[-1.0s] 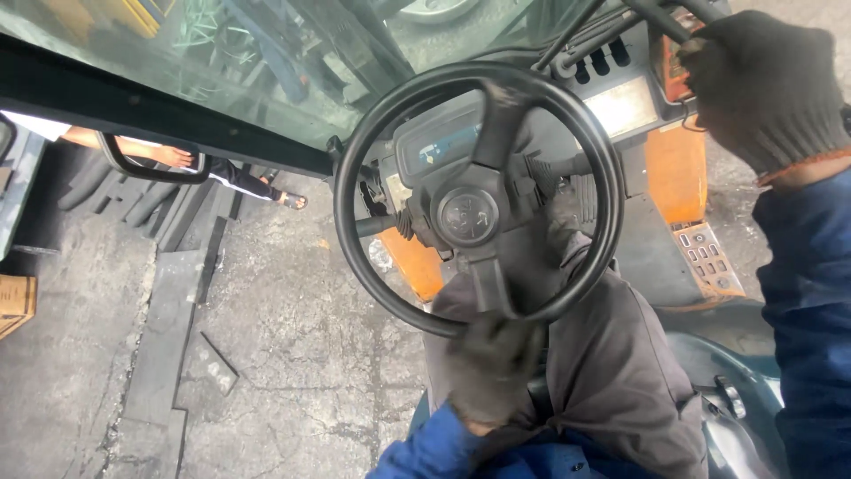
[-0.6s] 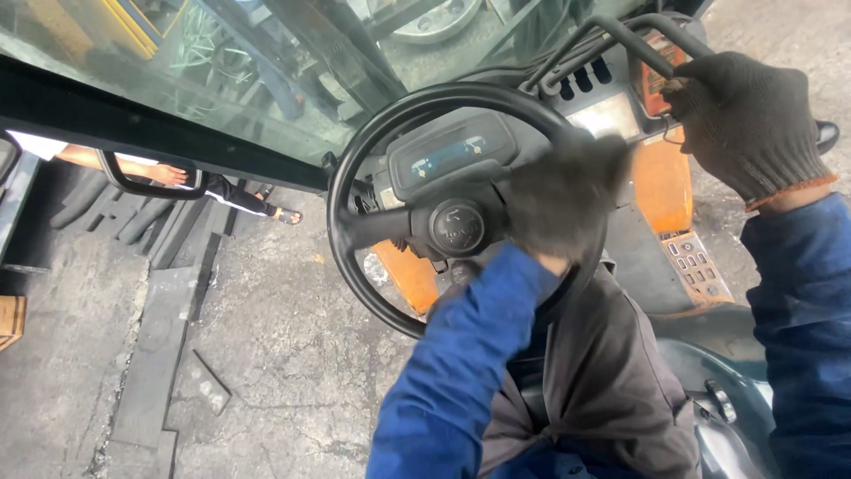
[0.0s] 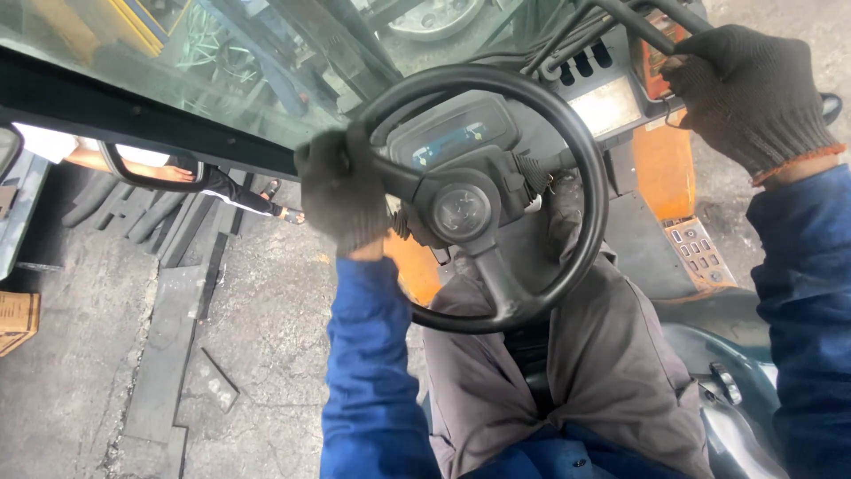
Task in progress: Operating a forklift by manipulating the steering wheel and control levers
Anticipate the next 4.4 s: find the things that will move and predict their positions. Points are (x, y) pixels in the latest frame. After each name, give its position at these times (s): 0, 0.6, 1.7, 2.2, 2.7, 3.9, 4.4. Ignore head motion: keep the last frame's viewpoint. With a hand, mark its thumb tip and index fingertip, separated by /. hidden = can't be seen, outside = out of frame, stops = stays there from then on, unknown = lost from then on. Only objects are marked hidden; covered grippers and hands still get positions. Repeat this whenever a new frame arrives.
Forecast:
bent black hydraulic control lever: (645, 31) (634, 61) (638, 73) (640, 68) (648, 69) (667, 128) (661, 126)
left hand: (359, 126)/(362, 140) (348, 198)/(346, 196) (335, 263)/(344, 256) (337, 211)/(321, 200) (372, 124)/(364, 119) (574, 73)/(583, 59) (620, 281)/(617, 272)
right hand: (683, 62)/(681, 61) (683, 113)/(671, 117) (685, 114)/(675, 111) (687, 126)/(682, 109) (694, 128)/(690, 118) (709, 199)/(708, 162) (700, 199)/(702, 163)

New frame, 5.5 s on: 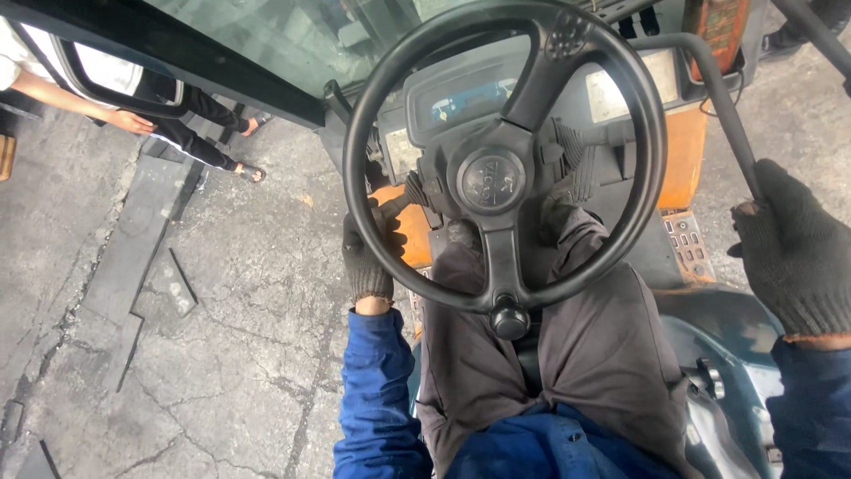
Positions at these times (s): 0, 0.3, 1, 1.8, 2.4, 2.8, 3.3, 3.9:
bent black hydraulic control lever: (729, 117) (727, 122) (736, 121) (751, 119) (756, 113) (746, 120) (737, 119) (735, 127)
left hand: (366, 211)/(375, 205) (377, 213)/(375, 207) (382, 215)/(381, 211) (384, 214)/(381, 211) (381, 217)/(381, 219) (365, 209)/(360, 201) (522, 362)/(495, 306) (545, 326)/(533, 313)
right hand: (748, 203)/(761, 167) (748, 213)/(760, 172) (754, 215)/(769, 174) (765, 218)/(785, 177) (774, 221)/(787, 182) (766, 218)/(782, 182) (756, 219)/(773, 178) (758, 221)/(764, 181)

